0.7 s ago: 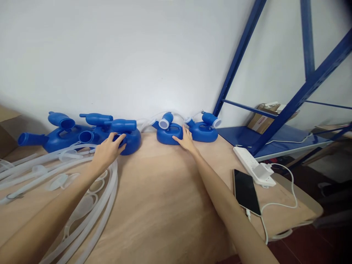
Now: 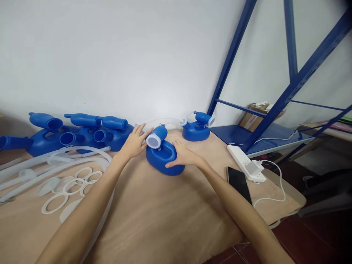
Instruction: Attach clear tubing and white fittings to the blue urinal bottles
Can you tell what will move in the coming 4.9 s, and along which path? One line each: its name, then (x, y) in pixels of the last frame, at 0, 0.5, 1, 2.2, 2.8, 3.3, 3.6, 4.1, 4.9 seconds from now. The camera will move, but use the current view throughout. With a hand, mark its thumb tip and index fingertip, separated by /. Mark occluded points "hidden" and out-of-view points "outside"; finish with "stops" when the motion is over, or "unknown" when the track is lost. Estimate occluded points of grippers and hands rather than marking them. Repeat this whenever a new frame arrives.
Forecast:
blue urinal bottle: (165, 158) (170, 162) (170, 161) (170, 164) (170, 166) (170, 166) (169, 165) stops
translucent white cap with strap: (153, 141) (164, 149) (164, 150) (167, 155) (162, 158) (161, 157) (159, 156) (156, 156) (154, 155)
white spout fitting: hidden hidden hidden (144, 147) (143, 146) (82, 149) hidden hidden hidden
left hand: (147, 139)/(151, 129) (154, 141)/(156, 139) (155, 141)/(154, 136) (142, 141)/(137, 143) (150, 144)/(134, 150) (94, 152)/(84, 151) (141, 156)/(139, 149) (155, 155)/(152, 153) (149, 158)/(156, 148)
right hand: (166, 165)/(167, 146) (177, 134)/(172, 130) (173, 127)/(160, 133) (170, 132)/(161, 135) (167, 158)/(158, 137) (166, 161)/(157, 132) (163, 158)/(156, 135) (157, 141)/(153, 136) (152, 137)/(153, 140)

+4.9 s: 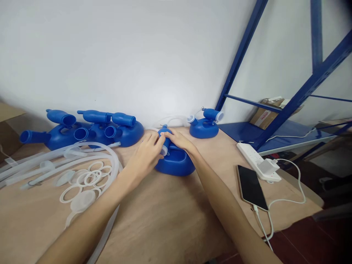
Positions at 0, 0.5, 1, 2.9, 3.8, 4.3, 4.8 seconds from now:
translucent white cap with strap: (163, 150) (162, 154) (163, 154) (159, 154) (89, 181) stops
white plastic ring: hidden hidden hidden (160, 140) (161, 143) (162, 143) (101, 147)
left hand: (158, 154)/(164, 144) (160, 153)/(163, 150) (160, 154)/(164, 148) (162, 154)/(164, 155) (162, 148)/(156, 148) (167, 149)/(164, 153) (110, 147)/(100, 146)
right hand: (161, 133)/(161, 136) (159, 133)/(162, 136) (159, 132)/(162, 136) (169, 124)/(164, 131) (168, 125)/(165, 131) (167, 126)/(164, 134) (167, 126)/(165, 129)

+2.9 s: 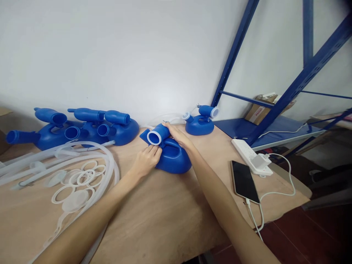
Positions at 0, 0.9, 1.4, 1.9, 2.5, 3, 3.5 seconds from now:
blue urinal bottle: (172, 156) (170, 157) (171, 158) (170, 156) (170, 159) (168, 168) (168, 168)
clear tubing: (171, 118) (171, 118) (171, 118) (171, 118) (170, 120) (174, 125) (171, 125)
translucent white cap with strap: (152, 151) (78, 180) stops
white plastic ring: (154, 138) (155, 140) (156, 140) (92, 145) hidden hidden hidden
left hand: (156, 151)/(159, 153) (155, 145)/(150, 145) (160, 146)/(158, 151) (102, 146)/(91, 145) (154, 151)/(157, 138) (149, 155)/(160, 137) (149, 154)/(156, 136)
right hand: (163, 121)/(159, 128) (161, 122)/(159, 128) (160, 123)/(158, 131) (161, 123)/(160, 126) (163, 120)/(163, 122) (162, 126)/(163, 133) (160, 124)/(160, 130)

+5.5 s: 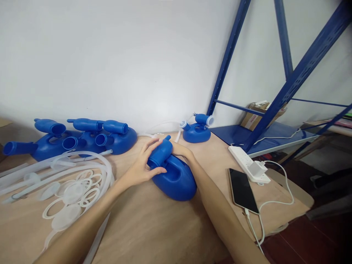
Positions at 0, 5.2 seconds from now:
blue urinal bottle: (174, 177) (135, 150)
blue funnel attachment with handle: (202, 120) (188, 123)
clear tubing: (177, 133) (107, 240)
translucent white cap with strap: (210, 121) (181, 124)
left hand: (166, 168)/(163, 139) (125, 194)/(130, 188)
right hand: (160, 149)/(157, 149) (181, 130)/(186, 118)

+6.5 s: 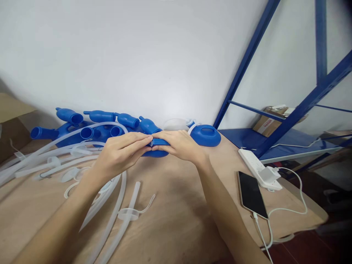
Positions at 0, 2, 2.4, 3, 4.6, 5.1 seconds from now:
blue funnel attachment with handle: (159, 142) (151, 137) (144, 143) (152, 139) (134, 130) (106, 115)
clear tubing: (176, 122) (176, 122) (176, 122) (176, 122) (175, 122) (183, 100)
translucent white cap with strap: hidden (106, 137) (91, 157) (58, 201) stops
white plastic ring: hidden (134, 131) (128, 142) (81, 154) hidden hidden
left hand: (147, 147)/(156, 139) (106, 127)/(111, 131) (121, 148)/(120, 149) (98, 154)/(88, 150) (129, 138)/(131, 123) (108, 137)/(82, 95)
right hand: (152, 146)/(148, 138) (150, 138)/(151, 131) (146, 146)/(145, 136) (156, 144)/(151, 131) (165, 127)/(161, 128) (199, 130)/(206, 124)

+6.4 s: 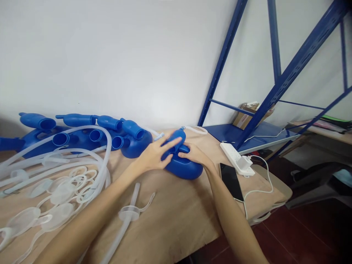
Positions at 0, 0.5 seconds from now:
left hand: (169, 151)/(179, 138) (169, 142)/(171, 140)

